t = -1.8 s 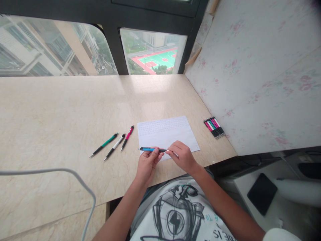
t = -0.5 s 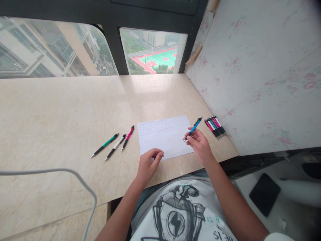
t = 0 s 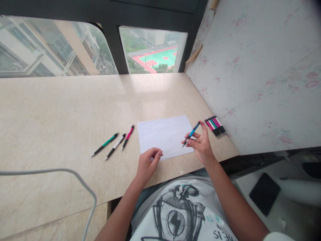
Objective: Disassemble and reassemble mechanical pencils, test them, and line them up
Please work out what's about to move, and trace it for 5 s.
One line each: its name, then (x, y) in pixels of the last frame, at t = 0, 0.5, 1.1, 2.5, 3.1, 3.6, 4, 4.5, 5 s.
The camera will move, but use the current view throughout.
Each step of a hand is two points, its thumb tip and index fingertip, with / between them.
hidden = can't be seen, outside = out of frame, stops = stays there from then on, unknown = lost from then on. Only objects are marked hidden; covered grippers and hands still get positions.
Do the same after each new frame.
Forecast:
blue and black pen: (191, 134) (191, 133) (188, 135) (197, 125) (192, 125) stops
right hand: (188, 140)/(199, 122) (187, 138)/(200, 124) (184, 139)/(197, 125) (190, 122)/(187, 125) (183, 122)/(186, 129) (183, 122)/(186, 129) (183, 122)/(187, 129) (185, 122)/(188, 129) (185, 127)/(183, 126)

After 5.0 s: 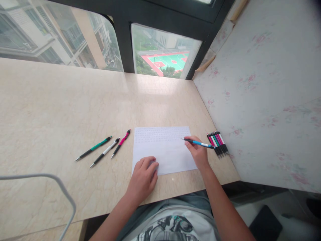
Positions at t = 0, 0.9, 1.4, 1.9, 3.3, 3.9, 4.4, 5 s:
blue and black pen: (197, 143) (153, 161) (163, 162) (167, 157) (210, 142) (210, 146) stops
left hand: (155, 172)/(159, 168) (150, 167)/(152, 166) (150, 168)/(152, 170) (150, 168)/(152, 170) (150, 167)/(152, 158) (147, 167)/(152, 162) (118, 154)/(120, 148) (123, 153)/(122, 143)
right hand: (186, 142)/(184, 141) (151, 172)/(152, 167) (160, 170)/(171, 144) (164, 162)/(176, 142) (213, 147)/(212, 146) (183, 155)/(182, 154) (187, 155)/(185, 155) (188, 153)/(185, 154)

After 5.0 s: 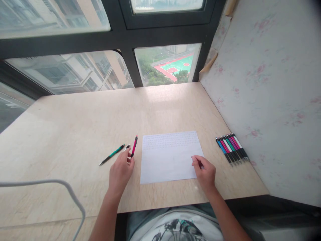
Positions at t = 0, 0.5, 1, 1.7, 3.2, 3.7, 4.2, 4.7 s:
pink pen barrel: (134, 146) (152, 171) (159, 177) (160, 174) (149, 170) (146, 171) (148, 171) (152, 171)
small metal cone tip: hidden (173, 169) hidden hidden hidden hidden (164, 151) (164, 151)
black rubber grip sleeve: hidden (167, 169) (176, 174) (177, 174) (164, 169) (160, 168) (162, 168) (170, 166)
left hand: (133, 158)/(132, 150) (167, 172)/(162, 170) (173, 177)/(173, 174) (174, 174)/(174, 173) (161, 170)/(160, 167) (156, 169)/(157, 166) (158, 170)/(158, 167) (157, 170)/(159, 168)
right hand: (194, 159)/(192, 160) (192, 162)/(189, 160) (183, 168)/(187, 182) (183, 172)/(184, 180) (179, 158)/(176, 159) (165, 151)/(162, 152) (168, 157)/(168, 166) (174, 167)/(173, 167)

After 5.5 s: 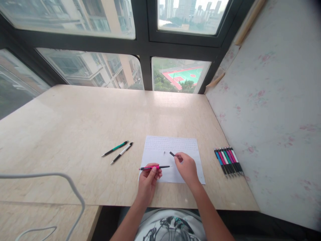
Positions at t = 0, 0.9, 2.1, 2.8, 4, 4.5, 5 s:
black rubber grip sleeve: (173, 154) (166, 156) stops
black lower barrel tube: (165, 167) (170, 173) (169, 172) (174, 168) (168, 155) stops
left hand: (156, 168)/(157, 166) (162, 172)/(163, 172) (160, 171)/(162, 170) (155, 168)/(157, 168) (154, 168)/(156, 166) (159, 169)/(160, 168) (162, 172)/(163, 170)
right hand: (176, 158)/(175, 159) (169, 175)/(169, 178) (172, 173)/(171, 174) (179, 170)/(178, 169) (179, 158)/(177, 161) (172, 168)/(172, 175) (172, 172)/(171, 174)

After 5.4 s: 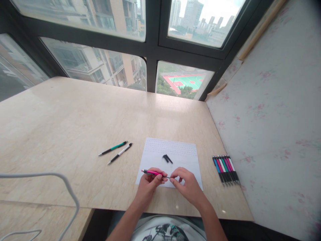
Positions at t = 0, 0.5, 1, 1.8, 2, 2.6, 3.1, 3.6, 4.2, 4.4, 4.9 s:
pink pen barrel: (153, 173) (149, 171) (151, 170) (152, 170) (153, 170) (153, 171) (153, 170) (153, 171) (158, 172) (160, 174) (157, 170)
thin pen refill: (166, 177) (163, 173) (165, 176) (172, 163) (173, 163) (174, 163) stops
right hand: (173, 179)/(171, 182) (175, 159)/(173, 161) (173, 180)/(169, 182) (174, 172)/(172, 174) (176, 170)/(173, 173) (179, 170)/(179, 173) (179, 169)/(179, 171) (179, 168)/(178, 171) (168, 171)/(164, 174) (168, 172)/(164, 174) (179, 166)/(177, 166)

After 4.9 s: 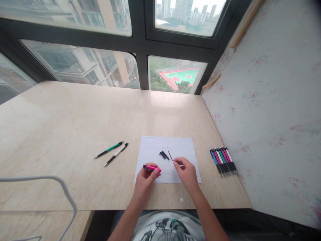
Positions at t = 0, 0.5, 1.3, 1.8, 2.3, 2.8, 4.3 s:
pink pen barrel: (152, 168) (153, 168) (156, 170) (158, 170) (179, 159) stops
left hand: (157, 170)/(156, 167) (158, 172)/(156, 167) (158, 171)/(160, 168) (158, 170)/(158, 166) (158, 174)/(160, 172) (165, 183)/(167, 191) (166, 180)/(168, 183)
right hand: (175, 163)/(173, 162) (176, 160)/(173, 159) (164, 172)/(163, 172) (163, 176)/(159, 176) (182, 166)/(182, 166) (174, 184)/(177, 196) (181, 164)/(182, 165)

